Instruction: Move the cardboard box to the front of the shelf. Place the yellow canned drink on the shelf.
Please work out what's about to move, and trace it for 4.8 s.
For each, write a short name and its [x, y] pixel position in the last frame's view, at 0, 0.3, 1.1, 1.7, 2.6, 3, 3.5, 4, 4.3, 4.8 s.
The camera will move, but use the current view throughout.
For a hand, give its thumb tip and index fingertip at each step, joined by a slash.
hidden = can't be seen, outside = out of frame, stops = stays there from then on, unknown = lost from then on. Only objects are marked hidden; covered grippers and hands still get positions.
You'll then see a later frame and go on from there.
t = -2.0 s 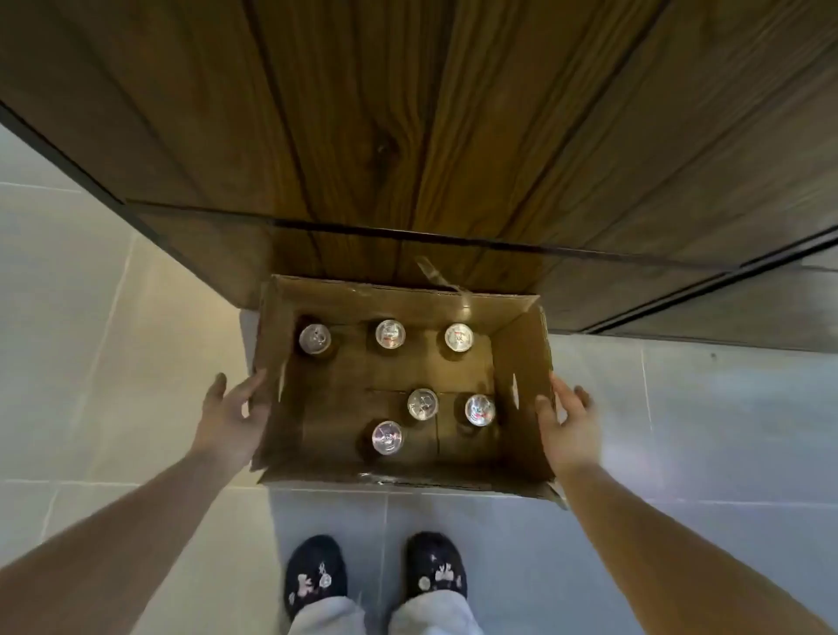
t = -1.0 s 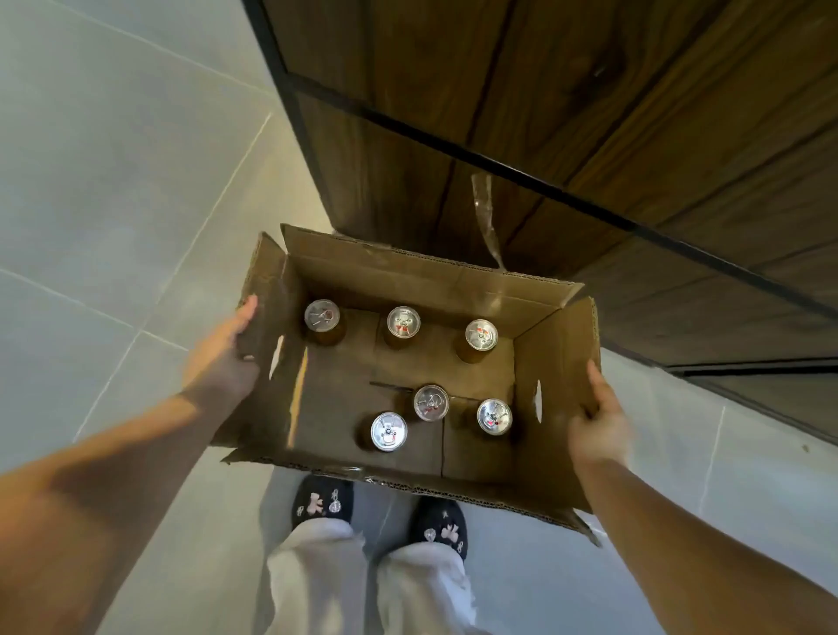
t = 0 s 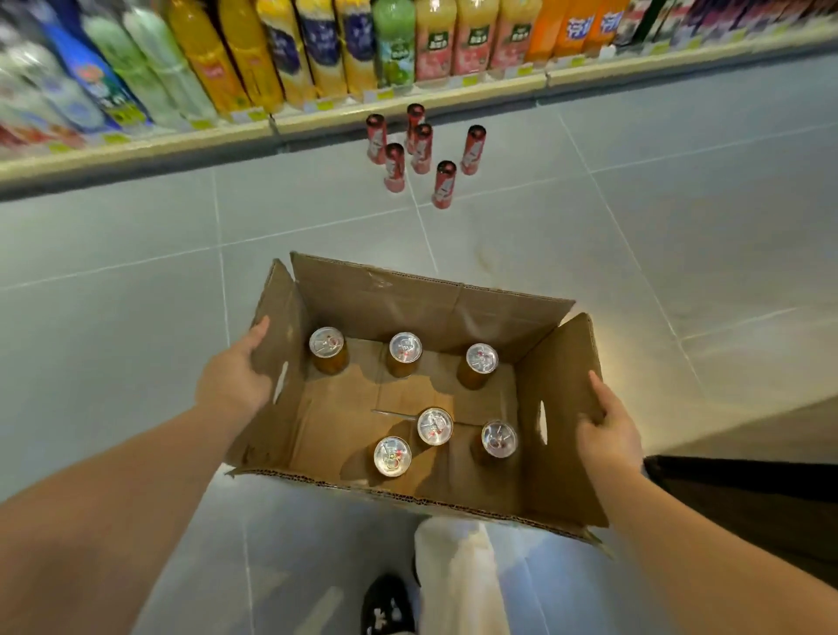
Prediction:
open cardboard box: [416, 399] [341, 295] [134, 169] [111, 146] [133, 176] stops
gold Red Bull can: [392, 457] [331, 350] [137, 214] [115, 172] [152, 207] [170, 226] [36, 108] outside outside hidden
gold Red Bull can: [433, 427] [363, 320] [164, 191] [132, 158] [154, 182] [177, 205] [88, 105] outside outside hidden
gold Red Bull can: [403, 352] [326, 271] [142, 179] [132, 159] [148, 171] stops
gold Red Bull can: [498, 440] [413, 308] [189, 159] [153, 140] [186, 174] [198, 187] stops
gold Red Bull can: [329, 348] [255, 286] [85, 205] [81, 173] [98, 183] [98, 183] [98, 183] [98, 183] [98, 183] hidden
gold Red Bull can: [479, 364] [388, 255] [175, 141] [153, 126] [190, 157] stops
left hand: [260, 373]/[266, 314] [191, 312]/[178, 260] [5, 207]/outside [8, 180]/[1, 146] [145, 223]/[148, 202] [170, 233]/[171, 214] [34, 105]/[29, 101] outside unknown
right hand: [588, 417]/[596, 372] [488, 274]/[484, 235] [255, 134]/[248, 107] [215, 132]/[208, 106] [174, 191]/[162, 174] [188, 220]/[177, 193] [79, 107]/[105, 100] outside outside unknown

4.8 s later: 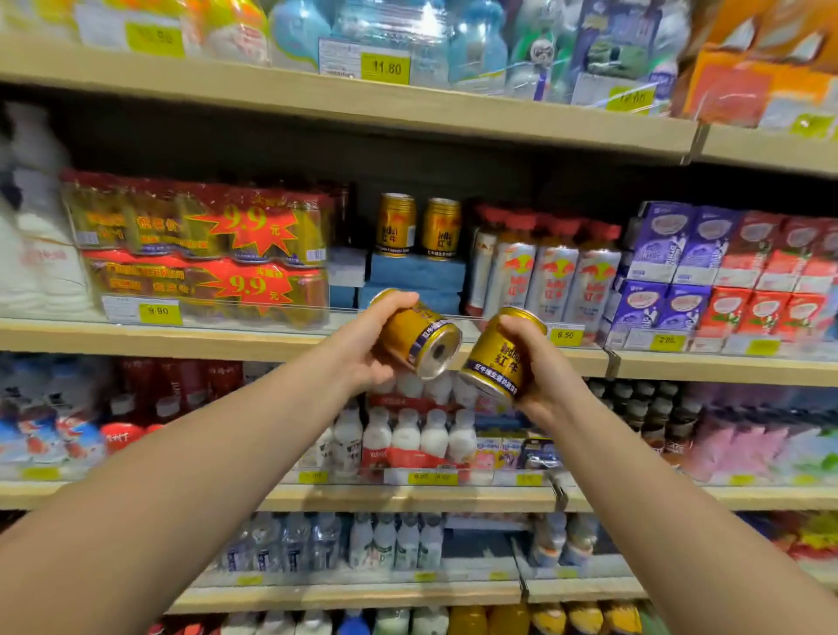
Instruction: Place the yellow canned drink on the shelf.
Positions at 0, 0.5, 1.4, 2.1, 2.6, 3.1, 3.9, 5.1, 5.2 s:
gold Red Bull can: [418, 336] [408, 276] [386, 287] [368, 291] [361, 292] [371, 292] hidden hidden hidden
gold Red Bull can: [501, 355] [486, 272] [437, 273] [411, 295] [404, 295] [411, 296] hidden hidden hidden
left hand: [426, 299]/[414, 316] [441, 272]/[418, 237] [391, 296]/[393, 270] [373, 272]/[369, 269] [364, 274]/[362, 267] [375, 277]/[376, 266] outside outside outside
right hand: [492, 321]/[491, 328] [469, 271]/[484, 224] [421, 267]/[448, 242] [400, 290]/[418, 261] [408, 293]/[409, 268] [416, 294]/[422, 269] outside/[391, 633] outside outside

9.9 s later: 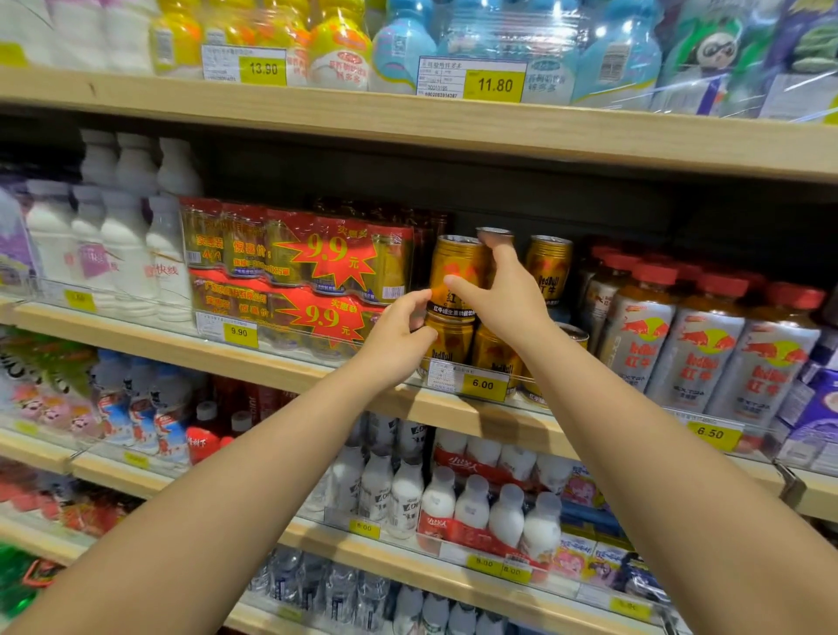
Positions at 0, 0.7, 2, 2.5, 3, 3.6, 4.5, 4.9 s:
gold Red Bull can: [457, 276] hidden hidden hidden hidden [458, 296] stops
gold Red Bull can: outside outside outside outside outside [385, 446] [524, 272] [525, 286]
gold Red Bull can: outside outside outside outside outside [532, 463] [614, 321] [613, 323]
left hand: [432, 326]/[429, 286] [380, 564]/[384, 555] outside outside outside/[362, 597] [363, 398]/[396, 421] [539, 292]/[560, 204] [548, 301]/[565, 233]
right hand: [446, 275]/[480, 236] [440, 571]/[449, 572] outside outside outside [566, 443]/[546, 433] [583, 310]/[643, 247] [584, 327]/[609, 243]

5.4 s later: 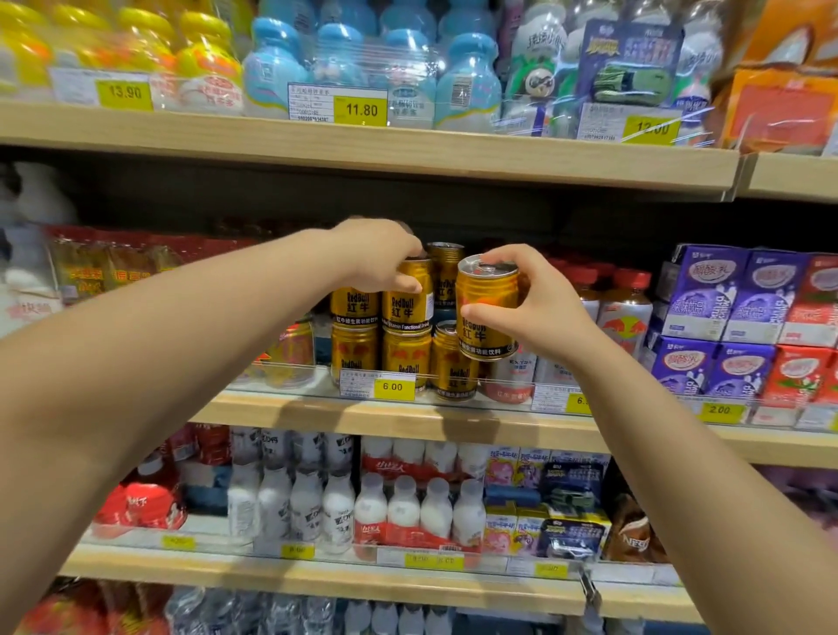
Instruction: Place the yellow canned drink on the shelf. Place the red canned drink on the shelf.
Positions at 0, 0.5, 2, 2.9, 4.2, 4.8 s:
gold Red Bull can: [487, 306] [470, 305] [461, 296] [448, 308] hidden hidden
left hand: [420, 285]/[420, 249] [419, 280]/[421, 242] [421, 291]/[415, 249] [414, 498]/[417, 496] outside outside
right hand: [463, 304]/[483, 254] [445, 302]/[468, 259] [455, 300]/[461, 252] [474, 510]/[483, 510] outside outside

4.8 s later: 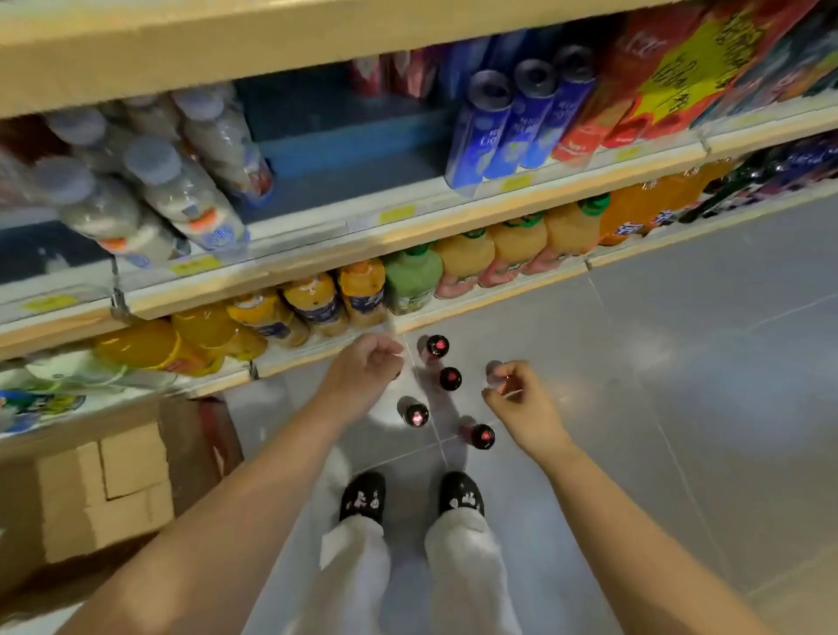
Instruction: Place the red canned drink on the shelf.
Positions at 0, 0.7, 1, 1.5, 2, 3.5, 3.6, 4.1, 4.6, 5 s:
tall red can with black lid: [364, 414] [392, 366] [379, 371] [367, 372] [343, 308] [265, 65] [262, 55] [265, 75] stops
tall red can with black lid: [446, 378] [446, 378] [443, 379] [425, 369] [424, 303] [387, 132] [396, 137] [379, 164] [356, 120] [344, 49]
left hand: [400, 358]/[405, 352] [403, 383]/[390, 352] [389, 368]/[369, 351] [377, 359]/[364, 343] [365, 293]/[341, 276] [293, 68]/[212, 34] [286, 69]/[216, 36] [380, 207]/[349, 135] [357, 170]/[321, 121] [310, 131]/[272, 96]
right hand: [486, 392]/[492, 377] [450, 372]/[458, 357] [435, 391]/[451, 361] [421, 371]/[428, 354] [406, 299]/[434, 247] [368, 140]/[412, 104] [376, 144]/[422, 109] [364, 154]/[411, 99] [340, 159]/[371, 115] [327, 70]/[360, 17]

